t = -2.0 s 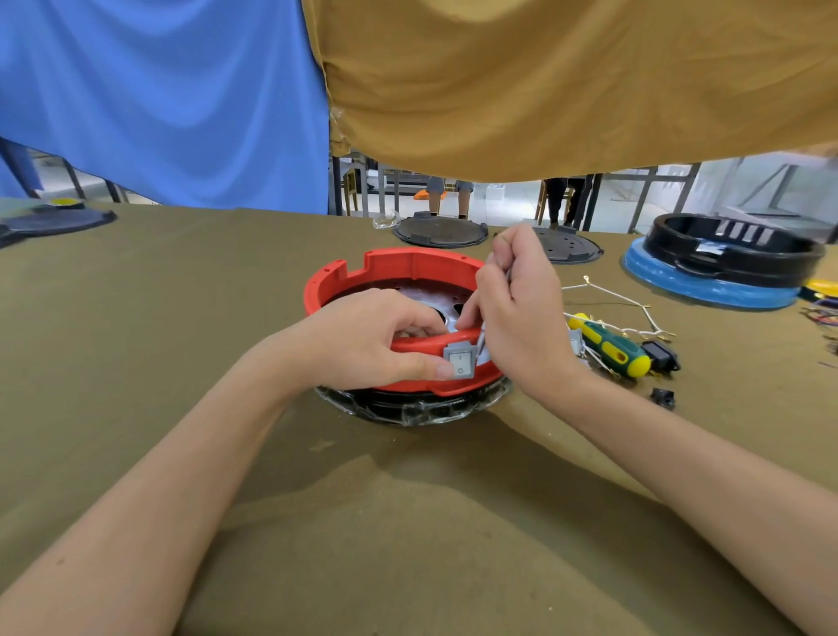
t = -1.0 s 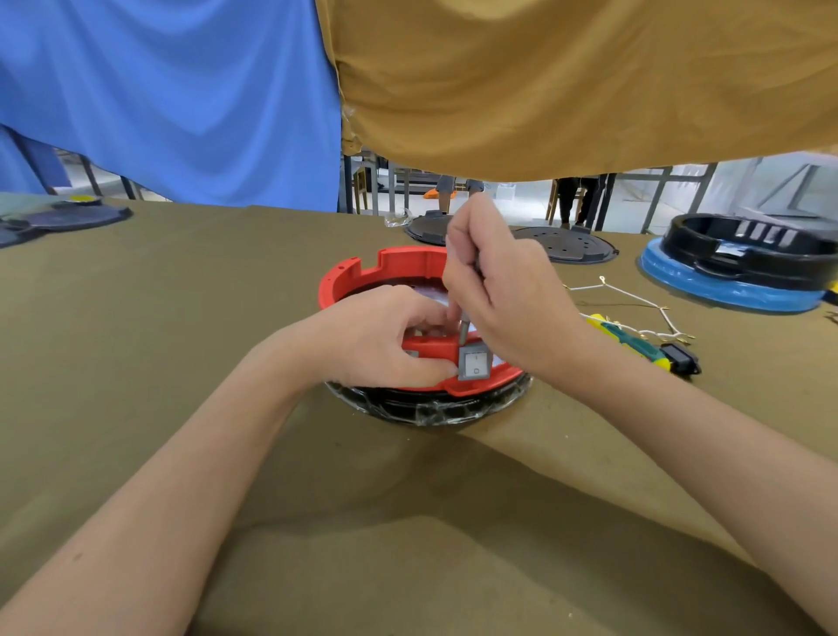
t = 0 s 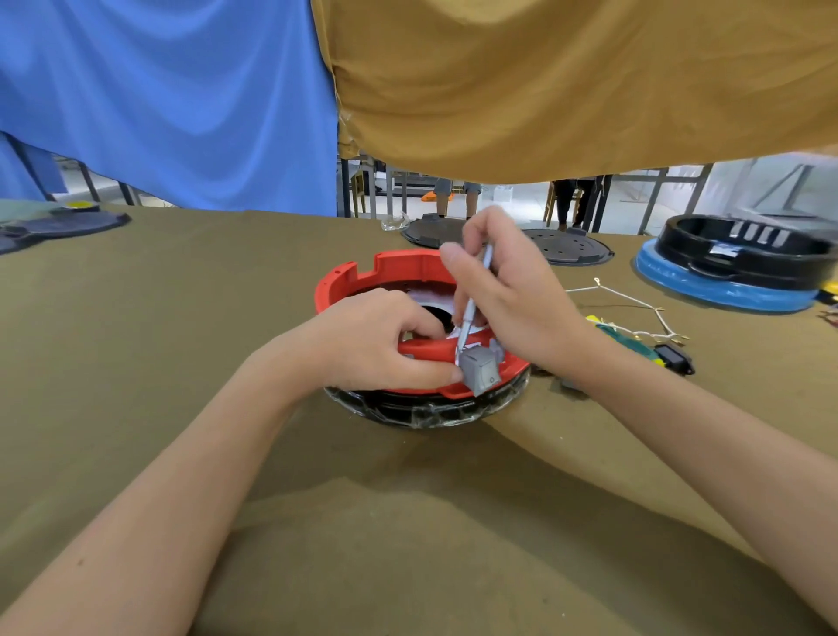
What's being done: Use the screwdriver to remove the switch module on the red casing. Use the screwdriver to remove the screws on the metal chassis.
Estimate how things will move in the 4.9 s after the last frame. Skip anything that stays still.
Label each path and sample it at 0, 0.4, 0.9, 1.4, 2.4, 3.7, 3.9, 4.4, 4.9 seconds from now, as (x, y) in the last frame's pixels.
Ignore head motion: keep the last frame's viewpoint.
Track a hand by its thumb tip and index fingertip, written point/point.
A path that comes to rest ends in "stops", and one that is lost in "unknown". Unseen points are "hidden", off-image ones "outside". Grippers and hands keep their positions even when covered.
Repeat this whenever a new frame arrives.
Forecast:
red round casing with metal chassis: (422, 337) (419, 334) (408, 327) (404, 327) (387, 291) (494, 232) (436, 218) (437, 264) (434, 262)
gray switch module: (479, 370) (480, 367) (548, 299) (551, 335) (554, 332) hidden hidden hidden hidden
slim silver screwdriver: (474, 302) (532, 307) (599, 307) (563, 339) (507, 390) (521, 376) stops
left hand: (461, 370)/(407, 368) (465, 369)/(407, 363) (459, 350)/(399, 354) (457, 345)/(399, 352) (430, 276)/(389, 308) (450, 282)/(467, 278) (382, 233)/(408, 236) (332, 268)/(365, 249) (334, 244)/(359, 248)
right hand: (447, 244)/(470, 260) (473, 309)/(484, 305) (531, 298)/(535, 292) (541, 309)/(541, 318) (469, 397)/(480, 389) (521, 294)/(518, 266) (498, 314)/(498, 297) (510, 341)/(506, 328) (522, 350)/(504, 338)

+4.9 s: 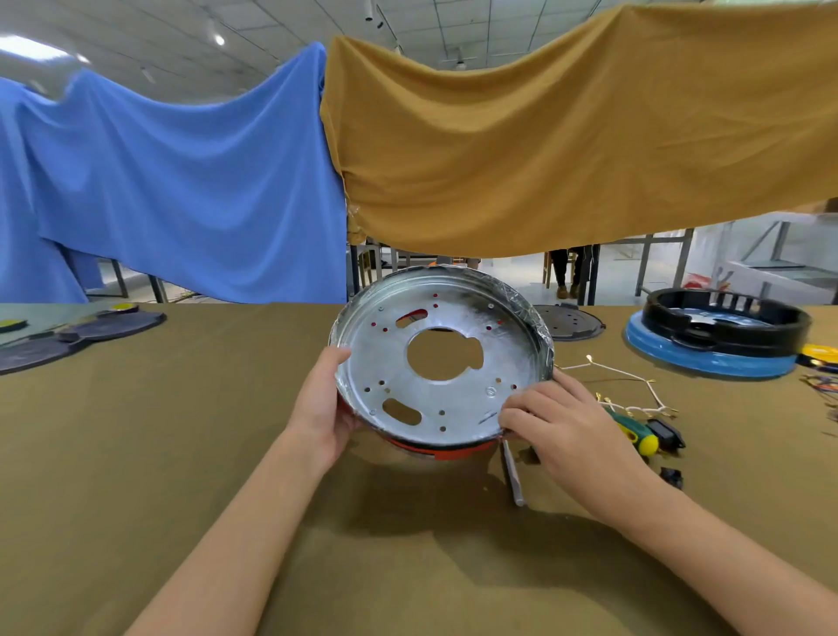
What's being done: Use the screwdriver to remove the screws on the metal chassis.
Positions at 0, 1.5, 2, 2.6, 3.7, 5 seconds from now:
red round casing with metal chassis: (441, 361) (430, 421) (437, 421) (438, 419) (438, 418) (427, 410)
green and yellow screwdriver: (622, 426) (622, 426) (622, 426) (585, 405) (570, 364) (536, 317)
left hand: (356, 351)/(377, 351) (349, 387)/(352, 385) (340, 414)/(365, 378) (339, 412)/(354, 364) (339, 415)/(353, 362) (335, 391)/(350, 372)
right hand: (525, 434)/(507, 426) (482, 431)/(468, 453) (477, 433)/(460, 450) (592, 396)/(594, 390) (600, 341)/(592, 345) (543, 246)/(555, 254)

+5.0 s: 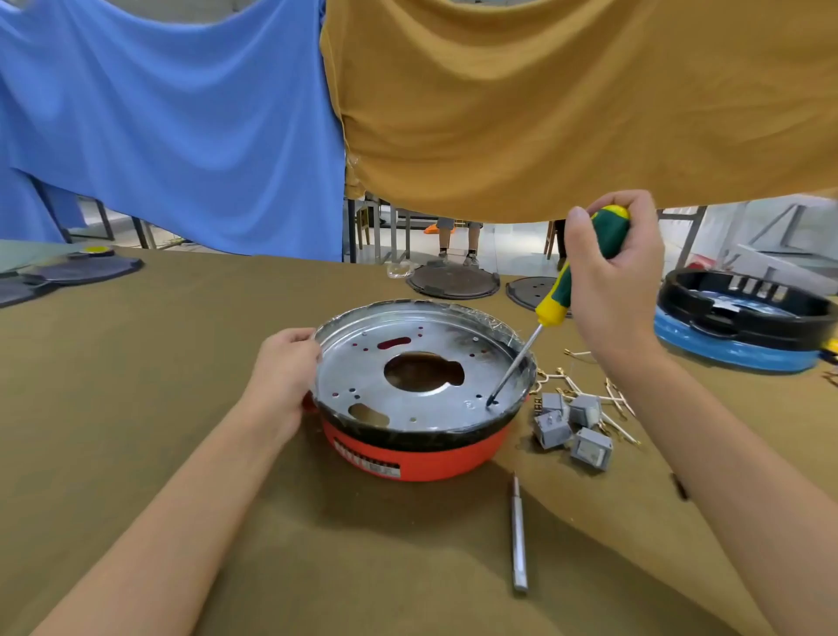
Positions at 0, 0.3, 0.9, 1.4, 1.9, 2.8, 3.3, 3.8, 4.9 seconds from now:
red round casing with metal chassis: (422, 387) (403, 376) (403, 377) (405, 377) (403, 378) stops
green and yellow screwdriver: (562, 292) (572, 285) (569, 286) (527, 274) (520, 267) (509, 264) (511, 262) stops
left hand: (320, 361)/(338, 340) (304, 359)/(304, 339) (297, 360)/(299, 327) (303, 361)/(293, 328) (372, 361)/(398, 357) (469, 375)/(433, 363) (469, 375)/(477, 362) stops
right hand: (576, 207)/(589, 217) (602, 202)/(612, 212) (595, 203)/(605, 210) (515, 202)/(532, 196) (507, 208)/(512, 194) (484, 217)/(498, 170) (487, 214)/(502, 176) (495, 211)/(516, 179) (524, 202)/(516, 171)

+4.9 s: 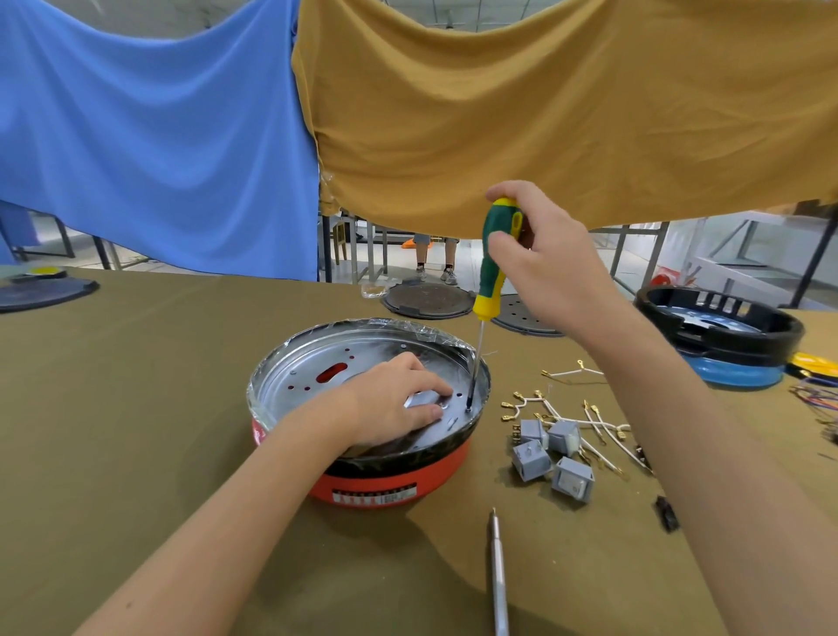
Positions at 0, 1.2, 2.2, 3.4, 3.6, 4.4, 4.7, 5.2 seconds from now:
left hand: (444, 404)/(456, 389) (445, 403)/(457, 388) (444, 403)/(456, 388) (445, 403)/(456, 387) (445, 404)/(455, 388) (447, 406)/(457, 389) (447, 410)/(456, 393) (467, 410)/(464, 399)
right hand: (495, 226)/(486, 195) (488, 222)/(486, 188) (499, 212)/(491, 202) (521, 217)/(504, 197) (477, 212)/(487, 197) (487, 212)/(493, 199) (501, 212)/(494, 200) (483, 210)/(487, 198)

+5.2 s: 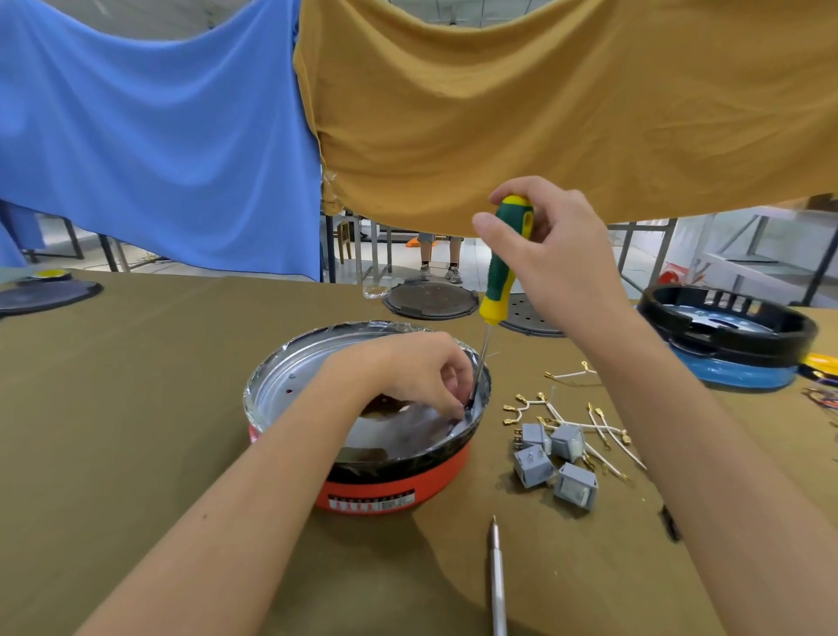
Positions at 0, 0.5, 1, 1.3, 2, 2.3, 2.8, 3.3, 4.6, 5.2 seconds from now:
red round casing with metal chassis: (367, 414) (367, 414) (367, 414) (367, 414) (367, 414) (367, 414) (367, 414) (367, 414) (379, 420) (394, 460)
green and yellow screwdriver: (498, 291) (503, 291) (519, 293) (507, 291) (520, 259) (556, 271) (545, 351) (603, 361) (604, 335) (575, 262)
small metal screw: (469, 408) (469, 407) (469, 407) (470, 407) (464, 373) (445, 319) (450, 293) hidden hidden hidden
left hand: (467, 414)/(464, 404) (472, 410)/(465, 408) (472, 412)/(469, 406) (471, 410)/(469, 407) (464, 377)/(460, 379) (444, 319)/(445, 325) (452, 290)/(458, 302) (483, 357)/(468, 362) (450, 416)/(395, 432) (439, 473)/(406, 466)
right hand: (481, 211)/(485, 198) (513, 208)/(500, 209) (525, 216)/(520, 196) (509, 212)/(508, 187) (548, 185)/(546, 151) (592, 203)/(583, 182) (445, 302)/(464, 297) (504, 331)/(508, 335) (569, 295)/(550, 282) (596, 176)/(607, 173)

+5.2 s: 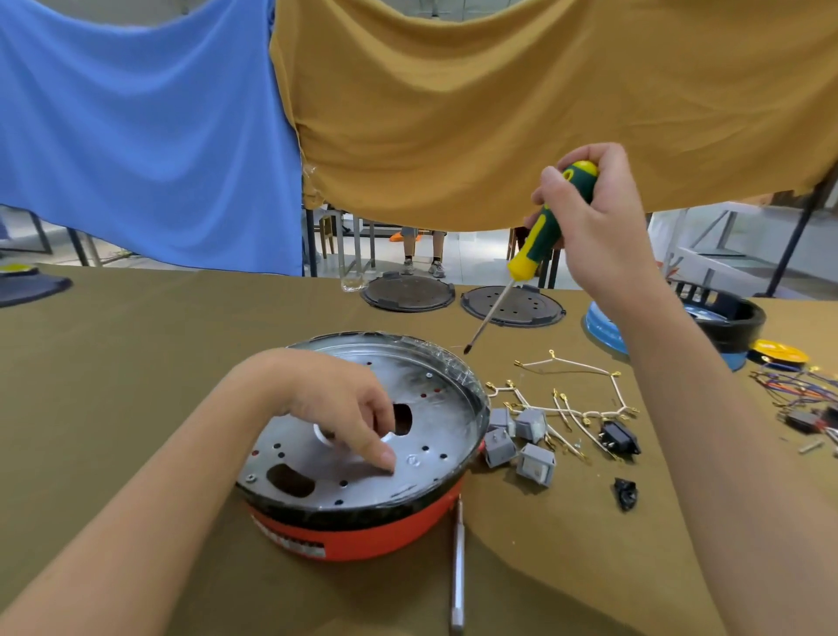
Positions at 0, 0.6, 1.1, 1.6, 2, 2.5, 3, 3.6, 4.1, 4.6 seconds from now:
green and yellow screwdriver: (533, 253) (491, 278) (487, 283) (482, 284) (454, 279) stops
left hand: (406, 454)/(376, 450) (404, 455)/(398, 454) (402, 457)/(394, 455) (401, 456)/(393, 456) (413, 422)/(422, 379) (409, 434)/(426, 384) stops
right hand: (550, 172)/(560, 169) (492, 206)/(506, 203) (485, 213)/(499, 207) (476, 217)/(487, 209) (439, 228)/(443, 181) (428, 233)/(440, 189) (426, 234)/(450, 177) (449, 232)/(451, 186) (453, 220)/(450, 185) (453, 225)/(444, 184)

